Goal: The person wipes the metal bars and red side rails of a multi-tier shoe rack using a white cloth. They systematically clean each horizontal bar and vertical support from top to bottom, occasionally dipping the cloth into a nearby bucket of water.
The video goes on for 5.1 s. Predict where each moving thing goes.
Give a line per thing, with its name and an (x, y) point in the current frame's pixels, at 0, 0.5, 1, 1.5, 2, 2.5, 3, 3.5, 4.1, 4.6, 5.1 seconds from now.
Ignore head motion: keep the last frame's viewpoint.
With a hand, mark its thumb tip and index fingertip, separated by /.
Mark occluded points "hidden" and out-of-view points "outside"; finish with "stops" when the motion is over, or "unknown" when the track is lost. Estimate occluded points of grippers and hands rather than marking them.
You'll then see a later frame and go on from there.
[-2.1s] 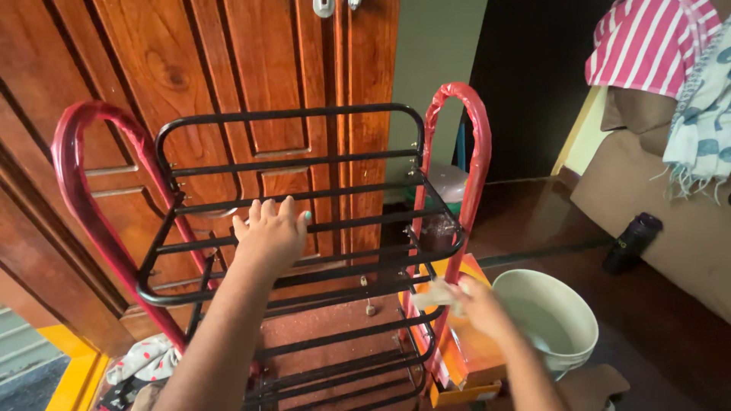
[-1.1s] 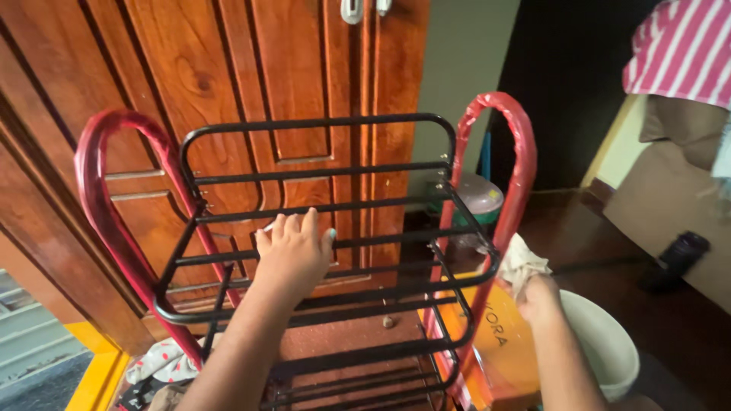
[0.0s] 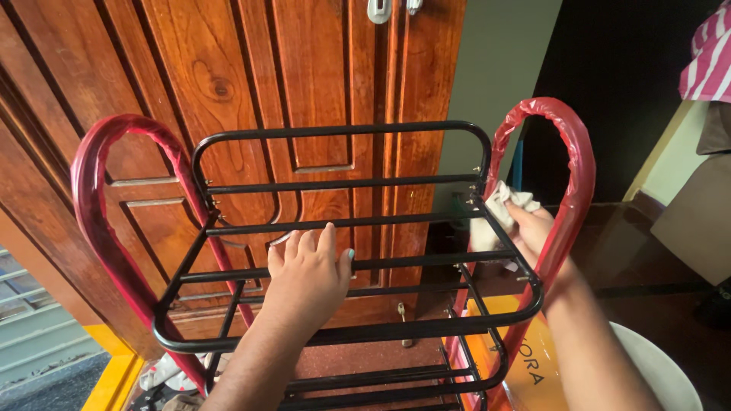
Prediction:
white cloth: (498, 217) (477, 221) (462, 234) (456, 262) (546, 310) (445, 314) (452, 265) (468, 305) (441, 260) (488, 334) outside
black and red metal shoe rack: (348, 292) (346, 289) (344, 286) (347, 286) (343, 297) (313, 329) (324, 303) (330, 322) (343, 310) (337, 320) (336, 324)
left hand: (347, 256)/(325, 225) (343, 254)/(325, 229) (342, 252)/(327, 234) (345, 250)/(329, 236) (361, 248)/(348, 225) (185, 327)/(86, 309) (167, 311)/(158, 290) (150, 312)/(150, 300) (159, 306)/(159, 292) (153, 307)/(155, 298) (160, 306)/(157, 298)
right hand: (508, 197)/(498, 195) (488, 201)/(477, 195) (472, 213)/(461, 211) (470, 257)/(466, 251) (563, 304)/(555, 301) (455, 317)/(456, 303) (454, 263)/(454, 260) (473, 302)/(475, 298) (448, 262)/(449, 258) (489, 355)/(494, 356) outside

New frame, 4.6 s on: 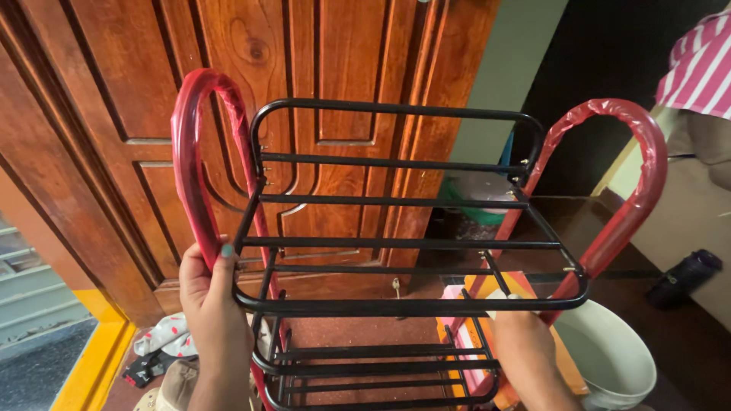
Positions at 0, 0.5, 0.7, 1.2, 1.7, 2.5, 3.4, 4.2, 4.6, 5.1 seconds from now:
white cloth: (499, 299) (476, 369) outside (524, 341) (401, 363) (305, 378) (308, 268) (279, 250) (309, 258) (337, 226)
black and red metal shoe rack: (388, 272) (387, 275) (394, 278) (386, 277) (386, 276) (380, 278) (376, 277) (376, 269) stops
left hand: (224, 250)/(224, 243) (230, 250)/(226, 243) (234, 251)/(230, 242) (233, 252)/(232, 244) (231, 259)/(233, 245) (235, 259)/(244, 237) stops
right hand: (501, 317)/(504, 317) (483, 404)/(481, 381) outside/(403, 402) (534, 338)/(541, 326) (420, 352)/(415, 338) (322, 394)/(329, 358) (303, 268)/(306, 265) (277, 241)/(279, 250) (290, 236)/(288, 240) (334, 211)/(337, 208)

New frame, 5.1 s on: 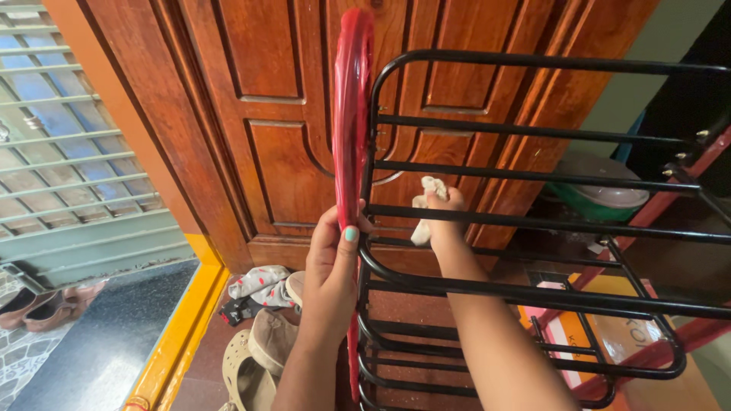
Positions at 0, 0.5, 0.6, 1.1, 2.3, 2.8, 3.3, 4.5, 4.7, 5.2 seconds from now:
white cloth: (427, 207) (397, 330) (393, 290) (369, 285) (372, 302) (505, 328) (614, 295) (548, 277) (516, 289) (400, 274)
black and red metal shoe rack: (506, 253) (501, 257) (500, 253) (489, 245) (499, 276) (495, 277) (503, 280) (506, 270) (509, 271) (504, 267)
right hand: (427, 190)/(429, 188) (418, 321)/(402, 320) (410, 282)/(394, 275) (372, 279)/(358, 266) (366, 292)/(370, 286) (495, 307)/(493, 290) (622, 310)/(623, 312) (552, 265)/(554, 260) (505, 262)/(507, 253) (390, 242)/(395, 244)

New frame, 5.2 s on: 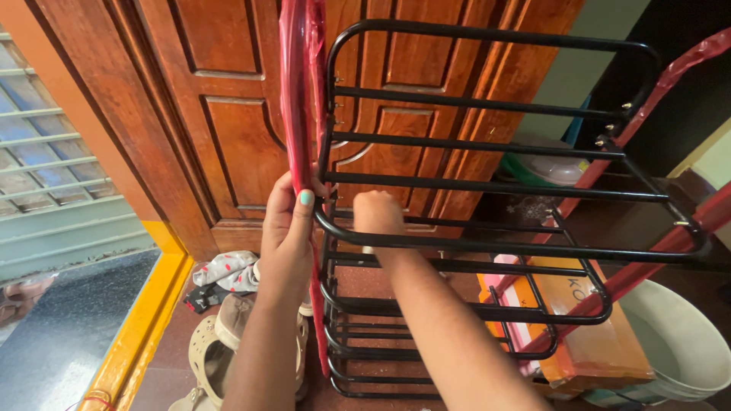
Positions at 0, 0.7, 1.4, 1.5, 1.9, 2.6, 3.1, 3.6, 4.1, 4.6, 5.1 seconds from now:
white cloth: (368, 248) (361, 224) (536, 232) (531, 225) (355, 223) (358, 287) (349, 303) (463, 308) (568, 364) (546, 340) (538, 320)
black and red metal shoe rack: (457, 226) (457, 225) (459, 227) (461, 226) (462, 226) (460, 226) (458, 226) (458, 225) (452, 237) (445, 226) (429, 218)
left hand: (307, 193)/(313, 170) (307, 194)/(314, 170) (307, 193)/(314, 171) (307, 193)/(314, 171) (310, 192)/(316, 169) (311, 194)/(316, 170) (309, 195)/(314, 171) (293, 195)/(306, 168) (304, 302)/(297, 281) (309, 280)/(301, 283) (304, 250)/(294, 251)
right hand: (358, 217)/(362, 219) (353, 226)/(351, 220) (532, 234)/(541, 226) (525, 229)/(527, 224) (350, 213)/(355, 219) (340, 281)/(344, 279) (330, 279)/(331, 282) (480, 295)/(469, 281) (570, 337)/(579, 324) (561, 301)/(561, 308) (551, 279)/(555, 284)

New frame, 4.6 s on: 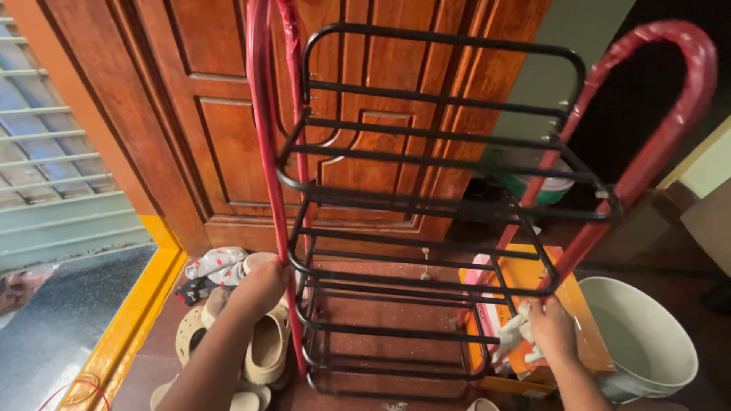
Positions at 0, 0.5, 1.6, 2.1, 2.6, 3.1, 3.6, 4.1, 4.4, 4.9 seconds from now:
white cloth: (516, 332) (509, 312) (506, 281) (519, 276) (519, 248) (504, 276) (534, 304) (492, 214) (492, 197) (483, 244)
black and red metal shoe rack: (425, 223) (409, 214) (403, 210) (402, 209) (401, 212) stops
left hand: (289, 267)/(283, 271) (285, 238)/(275, 239) (284, 219)/(281, 225) (287, 221)/(283, 225) (285, 225)/(282, 219) (284, 224)/(279, 225) (283, 226)/(278, 223) (276, 230)/(276, 233) stops
right hand: (531, 295)/(533, 302) (521, 273)/(526, 279) (503, 299)/(504, 278) (529, 268)/(541, 258) (515, 232)/(526, 225) (501, 270)/(507, 266) (536, 296)/(530, 289) (492, 204)/(496, 199) (487, 193)/(486, 197) (476, 237)/(473, 237)

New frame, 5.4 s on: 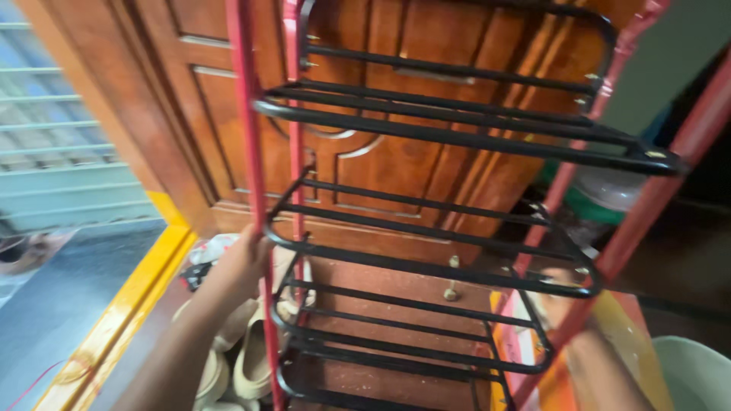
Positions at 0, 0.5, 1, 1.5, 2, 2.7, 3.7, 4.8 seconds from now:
white cloth: (541, 285) (446, 366) (281, 266) (275, 304) (332, 234) (328, 201) (336, 218) (347, 226)
black and red metal shoe rack: (423, 234) (444, 238) (452, 245) (446, 247) stops
left hand: (266, 243)/(263, 240) (251, 220)/(256, 200) (264, 210)/(271, 190) (280, 221)/(276, 188) (307, 237)/(274, 191) (337, 259)/(251, 186) (332, 259)/(252, 185) (314, 256)/(262, 183)
right hand: (542, 284)/(543, 279) (472, 365)/(464, 339) (283, 238)/(280, 238) (276, 294)/(293, 285) (339, 221)/(335, 215) (315, 229)/(316, 218) (341, 215)/(349, 196) (346, 212)/(349, 215)

